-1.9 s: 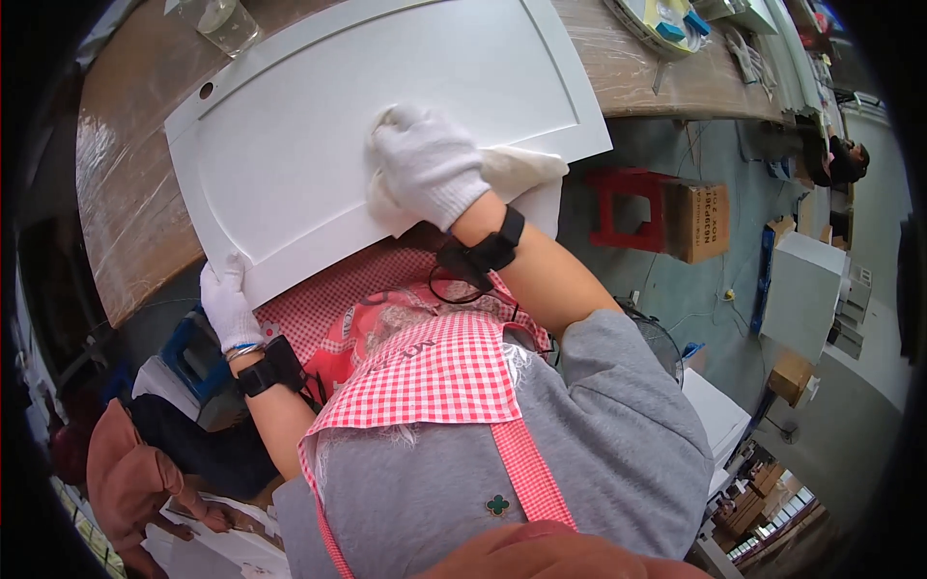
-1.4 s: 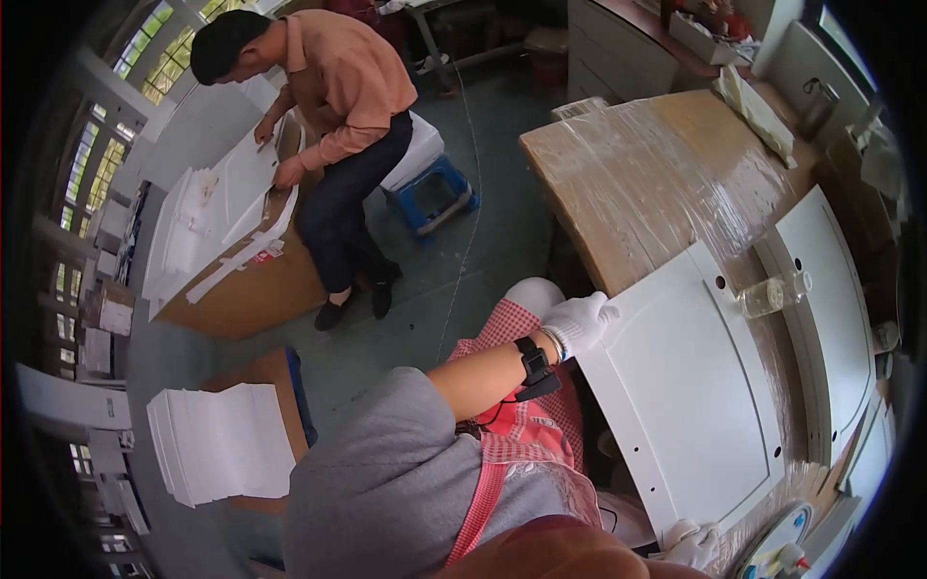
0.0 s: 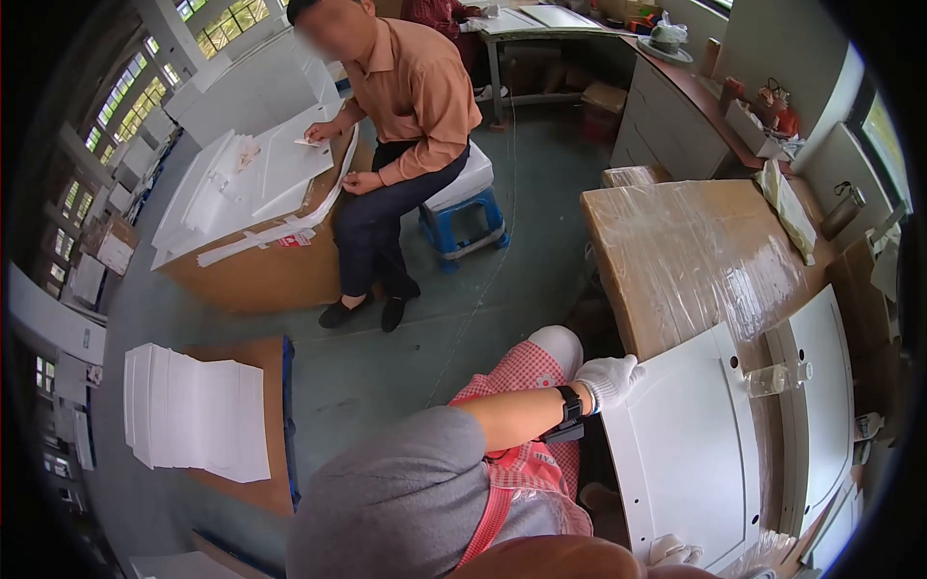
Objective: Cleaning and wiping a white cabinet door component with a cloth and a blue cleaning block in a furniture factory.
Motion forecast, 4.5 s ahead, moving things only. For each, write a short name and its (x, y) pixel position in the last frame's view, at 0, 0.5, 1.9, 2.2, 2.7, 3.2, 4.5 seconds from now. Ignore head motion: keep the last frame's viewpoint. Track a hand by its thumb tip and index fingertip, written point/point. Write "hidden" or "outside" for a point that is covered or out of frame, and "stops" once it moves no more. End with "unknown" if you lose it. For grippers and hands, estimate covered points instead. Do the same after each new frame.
white cabinet door panel: (687, 452) (685, 451) (688, 455) (685, 446) (672, 467) (660, 455) (660, 459)
cream wiping cloth: (663, 550) (662, 547) (690, 427) (649, 433) (656, 470) (706, 561) (706, 561)
small metal scraper blade: outside outside outside outside outside hidden (703, 438)
left hand: (641, 369)/(625, 371) (638, 367)/(622, 370) (625, 400)/(641, 349) (613, 399)/(628, 351) (615, 382)/(626, 337) (619, 361)/(629, 324) (625, 379)/(635, 339)
right hand: (679, 553)/(686, 559) (687, 537)/(688, 538) (691, 387)/(696, 381) (651, 400)/(657, 391) (652, 429)/(666, 420) outside (703, 447)/(702, 445)

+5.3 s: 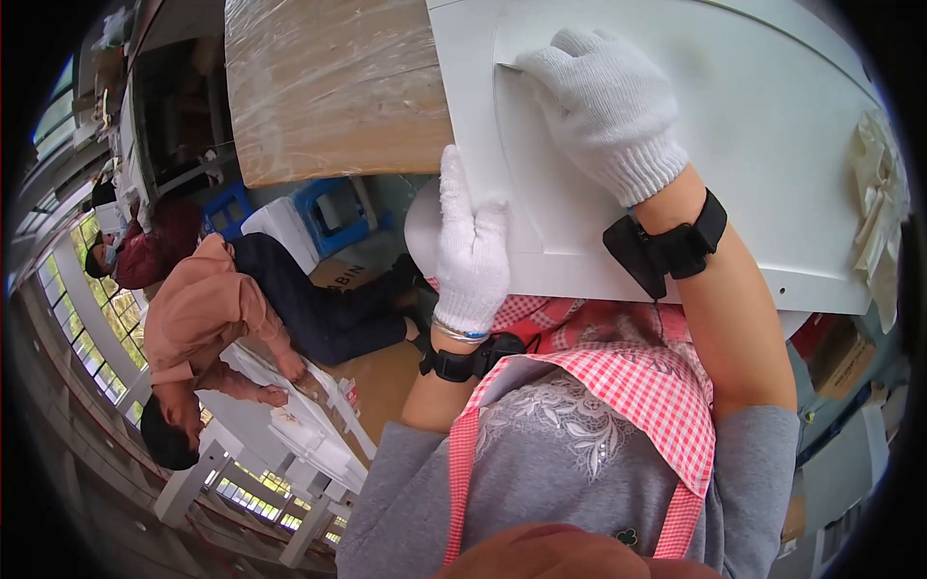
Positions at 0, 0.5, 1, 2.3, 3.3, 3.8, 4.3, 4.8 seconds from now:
white cabinet door panel: (674, 152) (677, 147) (674, 140) (669, 137) (679, 130) (662, 115) (668, 117) (663, 125)
small metal scraper blade: (513, 68) (509, 62) (511, 51) (523, 42) (506, 68) (558, 59) (512, 66) (508, 96)
left hand: (493, 196)/(452, 149) (494, 196)/(453, 150) (496, 195)/(452, 150) (505, 180)/(460, 139) (492, 192)/(453, 145) (492, 203)/(454, 154) (493, 201)/(454, 152) (492, 195)/(452, 149)
right hand: (540, 73)/(529, 60) (539, 72)/(528, 59) (541, 67)/(531, 54) (542, 44)/(532, 30) (536, 84)/(519, 66) (582, 83)/(569, 64) (544, 79)/(530, 64) (549, 108)/(525, 92)

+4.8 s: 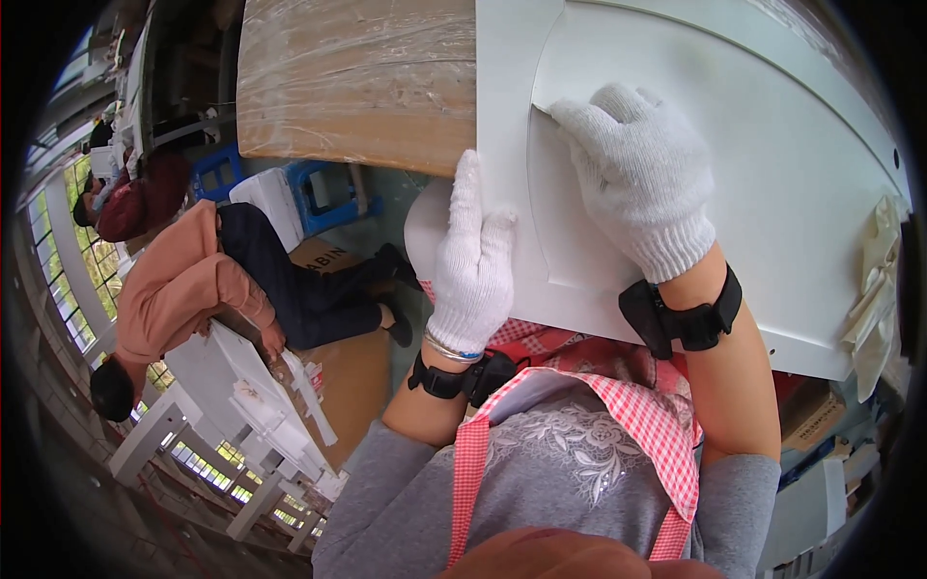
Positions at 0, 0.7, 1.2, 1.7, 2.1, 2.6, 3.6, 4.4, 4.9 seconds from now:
white cabinet door panel: (695, 174) (697, 175) (696, 173) (694, 172) (694, 171) (695, 164) (678, 169) (666, 174) (664, 180)
small metal scraper blade: (545, 111) (550, 97) (552, 107) (559, 101) (558, 110) (558, 108) (556, 170) (544, 211) (557, 241)
right hand: (585, 133)/(563, 110) (581, 119)/(569, 99) (583, 129)/(568, 109) (587, 127)/(570, 105) (588, 130)/(572, 113) (592, 137)/(569, 113) (597, 221)/(565, 177) (593, 237)/(565, 197) (606, 280)/(577, 243)

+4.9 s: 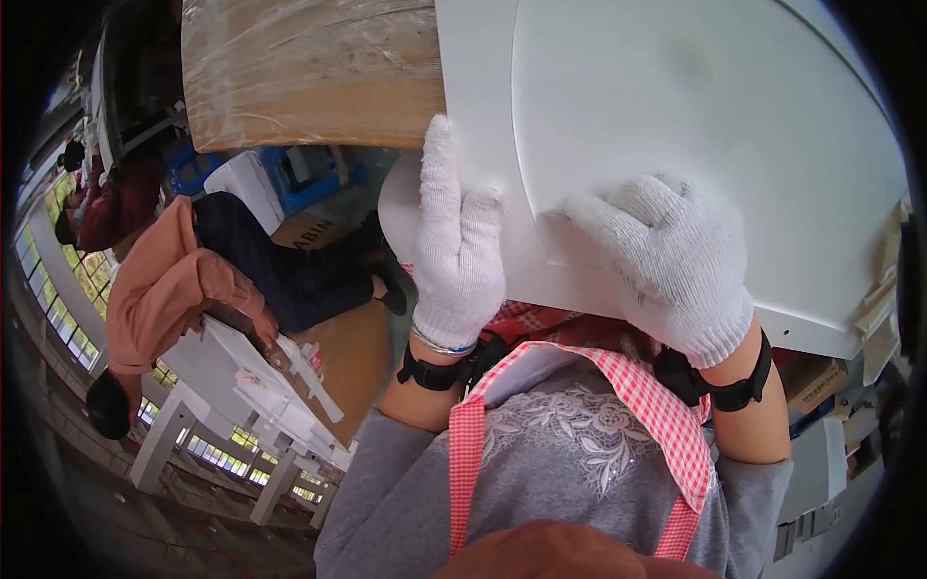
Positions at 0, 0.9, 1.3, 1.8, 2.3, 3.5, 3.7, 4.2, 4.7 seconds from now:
white cabinet door panel: (681, 145) (726, 162) (782, 170) (769, 163) hidden (721, 126) (715, 132) (724, 133) (709, 125)
cream wiping cloth: (885, 297) (885, 297) (885, 297) (885, 297) (885, 297) (879, 246) (863, 220) (662, 94) (884, 231)
small metal scraper blade: (555, 216) (697, 312) (737, 370) (730, 380) (742, 372) hidden hidden (901, 287) (901, 287)
left hand: (487, 189)/(440, 127) (562, 218)/(517, 148) (669, 253)/(717, 195) (667, 242)/(717, 192) unknown
right hand: (613, 259)/(579, 218) (714, 339)/(714, 317) (743, 393)/(754, 378) (737, 403)/(746, 384) (747, 396)/(751, 381) unknown

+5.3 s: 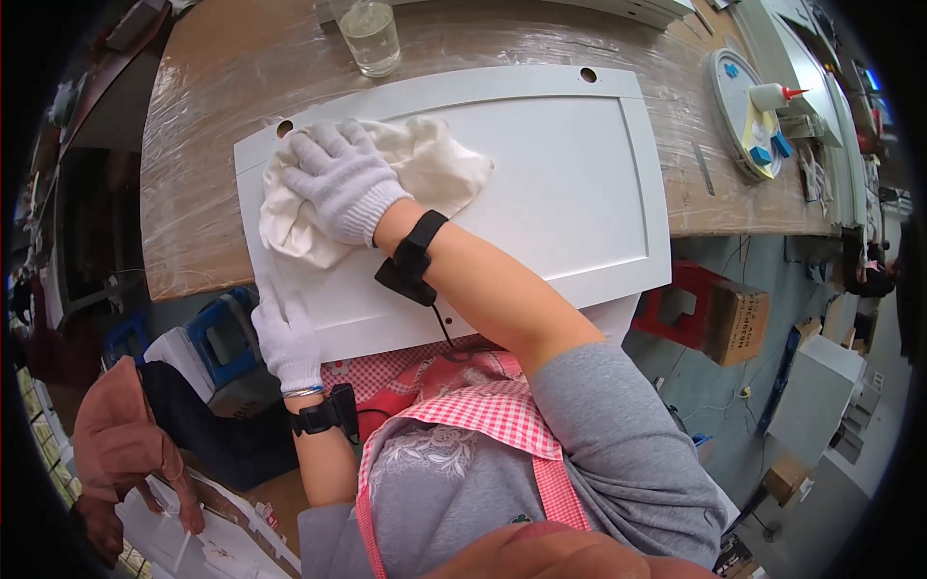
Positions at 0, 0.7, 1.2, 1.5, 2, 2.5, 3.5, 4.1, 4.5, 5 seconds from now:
white cabinet door panel: (463, 203) (449, 195) (440, 179) (458, 174) (479, 211) (426, 82) (394, 45) (454, 39) hidden hidden
cream wiping cloth: (369, 181) (474, 317) (617, 269) (562, 273) (659, 306) outside outside (624, 90) hidden hidden
left hand: (292, 297)/(264, 281) (268, 274)/(244, 258) (279, 275)/(250, 260) (420, 326)/(396, 272) (373, 387)/(384, 345) (206, 100)/(128, 125) outside/(177, 40) (299, 15)/(236, 11) unknown
right hand: (308, 204)/(292, 177) (409, 333)/(394, 308) (595, 279)/(610, 235) (493, 294)/(485, 262) (579, 340)/(551, 312) outside outside (654, 62)/(645, 69) unknown

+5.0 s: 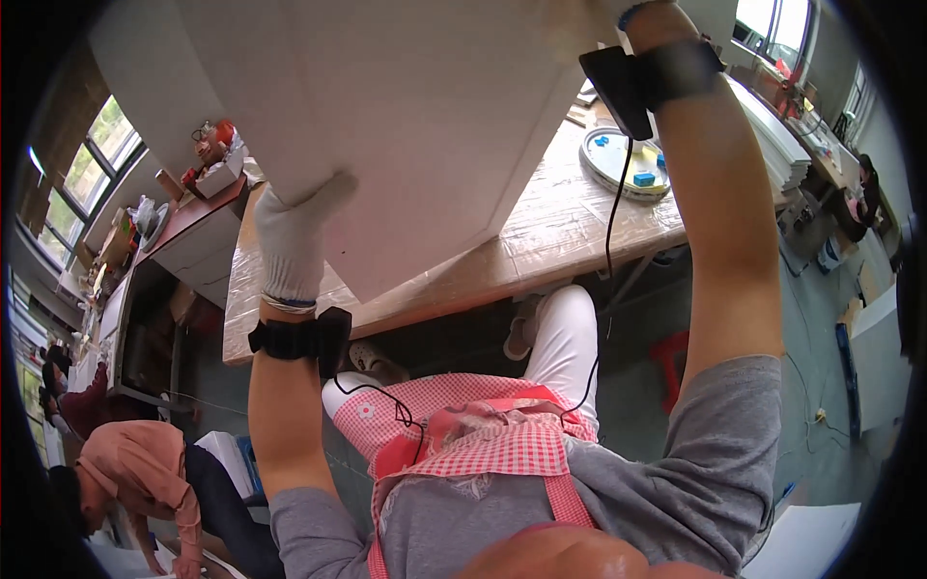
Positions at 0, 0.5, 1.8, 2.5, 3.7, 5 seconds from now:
white cabinet door panel: (406, 101) (368, 160) (369, 334) (413, 291) (413, 291) (441, 301)
cream wiping cloth: hidden hidden (533, 317) (565, 268) (543, 251) (538, 253)
left hand: (344, 177)/(334, 163) (294, 192)/(283, 171) (320, 395)/(335, 385) (437, 336)/(453, 348) (567, 316)/(561, 317) (345, 344)/(318, 339)
right hand: outside outside (519, 292)/(510, 293) (572, 235)/(578, 243) (546, 225)/(556, 221) (532, 246)/(540, 238)

